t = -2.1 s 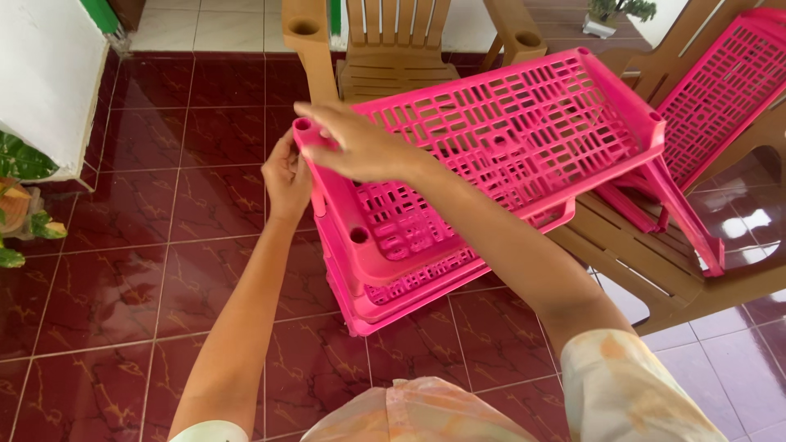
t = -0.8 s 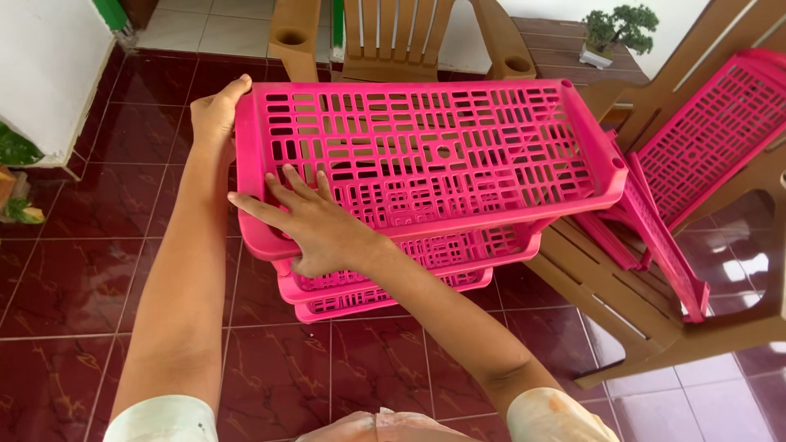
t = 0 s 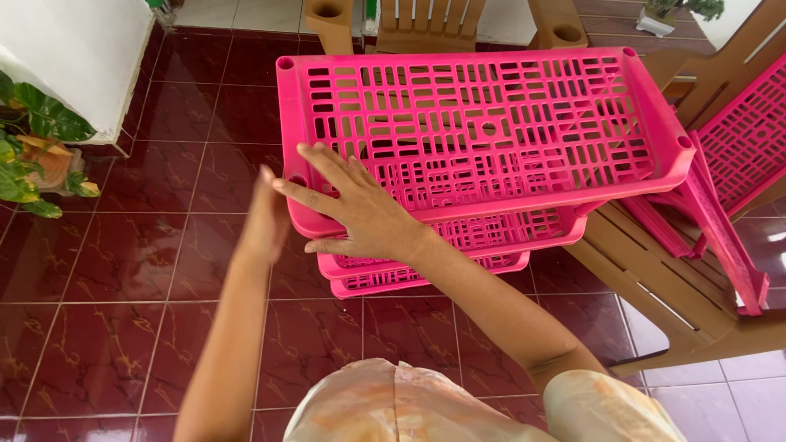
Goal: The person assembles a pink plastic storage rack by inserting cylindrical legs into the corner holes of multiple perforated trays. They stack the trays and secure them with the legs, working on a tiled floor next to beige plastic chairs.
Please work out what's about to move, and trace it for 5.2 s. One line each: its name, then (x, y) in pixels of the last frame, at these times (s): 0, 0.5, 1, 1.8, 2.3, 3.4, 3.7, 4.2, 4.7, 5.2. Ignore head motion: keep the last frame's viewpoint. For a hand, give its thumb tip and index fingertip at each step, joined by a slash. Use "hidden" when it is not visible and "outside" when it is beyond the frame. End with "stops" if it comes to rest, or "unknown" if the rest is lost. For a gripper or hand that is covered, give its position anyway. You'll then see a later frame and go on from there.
pink plastic tiered rack: (479, 150) (484, 151) (485, 152) (444, 138) (442, 155) (434, 136) stops
pink cylindrical leg: hidden hidden hidden (675, 229) (675, 229) (675, 229) (675, 229) (675, 229) (668, 219) (658, 224)
left hand: (262, 166)/(292, 164) (290, 181)/(319, 175) (306, 174)/(327, 169) (479, 154)/(452, 132) (626, 198)/(618, 153) (681, 251)/(691, 225) (677, 249)/(684, 224) (666, 242)/(668, 220) (655, 248)/(654, 230) (659, 246)/(644, 233)
right hand: (311, 256)/(279, 185) (330, 238)/(304, 154) (435, 201)/(448, 135) (666, 158)/(685, 129) (675, 156)/(700, 128) (670, 241)/(688, 226) (665, 240)/(686, 223) (654, 238)/(679, 225) (669, 239)/(689, 212) (679, 249)/(679, 221)

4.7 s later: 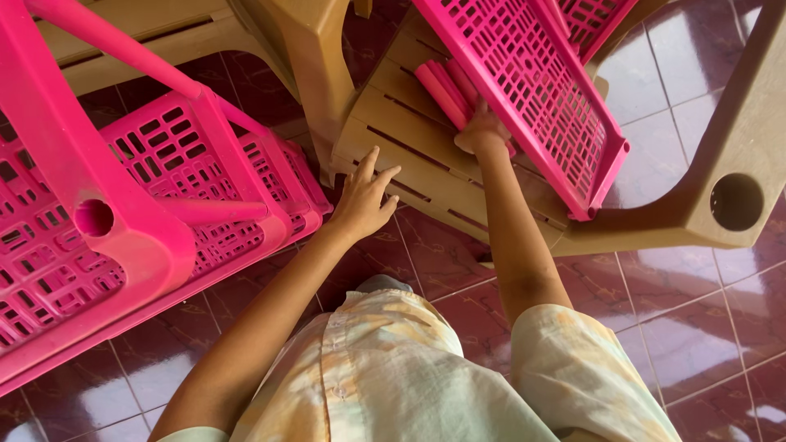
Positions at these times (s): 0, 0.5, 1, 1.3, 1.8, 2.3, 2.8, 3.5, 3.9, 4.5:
pink cylindrical leg: (473, 98) (450, 119) (504, 129) (524, 135) hidden hidden hidden hidden hidden hidden
pink cylindrical leg: (462, 101) (445, 122) (464, 126) (459, 140) outside hidden outside outside outside outside
pink cylindrical leg: (453, 102) (441, 126) (438, 126) (429, 140) (188, 14) hidden hidden hidden outside outside
pink cylindrical leg: (446, 104) (436, 128) (425, 133) (397, 144) (99, 59) hidden hidden hidden hidden outside
left hand: (395, 201)/(396, 168) (404, 194)/(395, 168) (472, 194)/(469, 168) (464, 186)/(465, 160) (201, 198)/(311, 72) unknown
right hand: (466, 139)/(491, 84) (464, 162)/(470, 110) (456, 205)/(442, 159) (485, 182)/(456, 163) (387, 184)/(332, 141) unknown

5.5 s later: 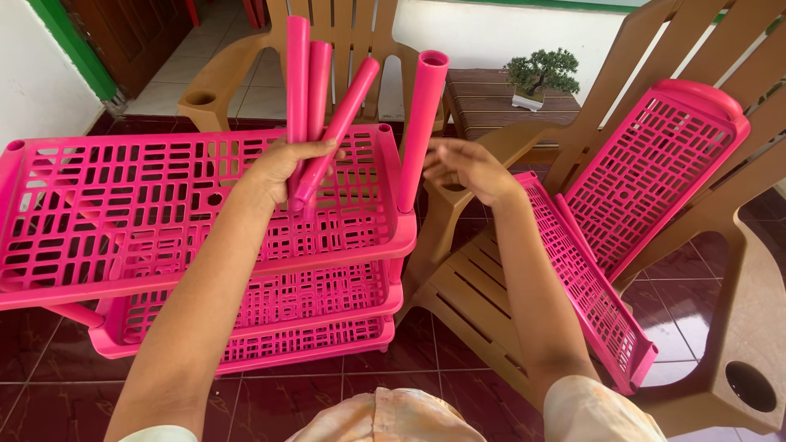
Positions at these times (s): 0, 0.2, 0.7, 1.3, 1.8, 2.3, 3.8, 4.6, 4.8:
pink plastic tiered rack: (219, 233) (219, 233) (219, 233) (233, 242) (241, 242) (236, 252) stops
pink cylindrical leg: (419, 133) (419, 133) (419, 133) (448, 139) (457, 128) (429, 121) stops
pink cylindrical leg: (335, 135) (368, 134) (361, 130) (349, 130) (343, 126) (372, 123) (462, 84) (415, 54) (409, 59)
pink cylindrical leg: (314, 123) (347, 125) (347, 130) (335, 132) (329, 129) (359, 128) (317, 121) stops
pink cylindrical leg: (297, 113) (331, 110) (333, 115) (319, 124) (311, 123) (339, 126) (301, 109) stops
left hand: (332, 145)/(335, 134) (367, 145)/(365, 140) (365, 132)/(363, 134) (352, 127)/(356, 135) (350, 130)/(351, 135) (370, 132)/(380, 135) (329, 120)/(322, 125) stops
right hand: (441, 150)/(424, 144) (411, 131)/(395, 140) (448, 131)/(432, 138) (411, 204)/(427, 177) (417, 199)/(425, 164) (431, 195)/(470, 182) (408, 111)/(434, 105) (396, 121)/(412, 101) (393, 119)/(409, 101)

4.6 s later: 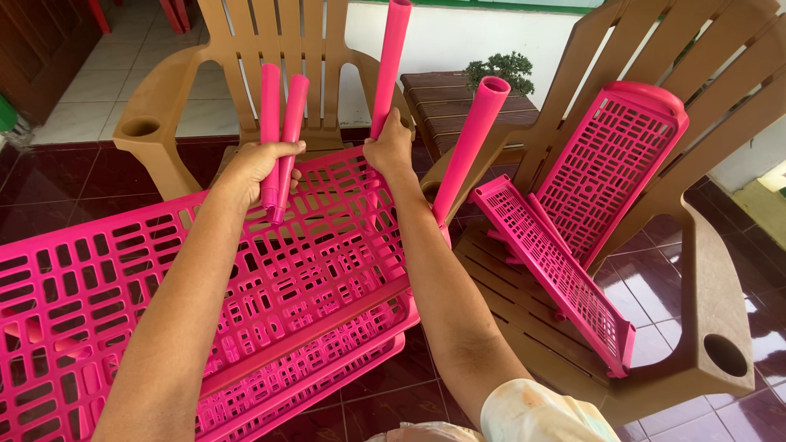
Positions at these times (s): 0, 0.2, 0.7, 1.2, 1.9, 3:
pink cylindrical leg: (388, 74) (382, 79) (382, 82) (378, 85) (356, 106) (356, 106)
pink cylindrical leg: (289, 147) (288, 149) (287, 157) (276, 149) (169, 208) outside
pink cylindrical leg: (270, 136) (269, 138) (269, 144) (256, 141) (120, 216) outside
left hand: (302, 146)/(294, 151) (302, 147)/(294, 152) (301, 155)/(297, 160) (287, 147)/(283, 151) (137, 197)/(169, 206) outside
right hand: (370, 142)/(385, 120) (367, 140)/(381, 120) (362, 138)/(375, 135) (353, 155)/(403, 117) (168, 228)/(174, 232) outside

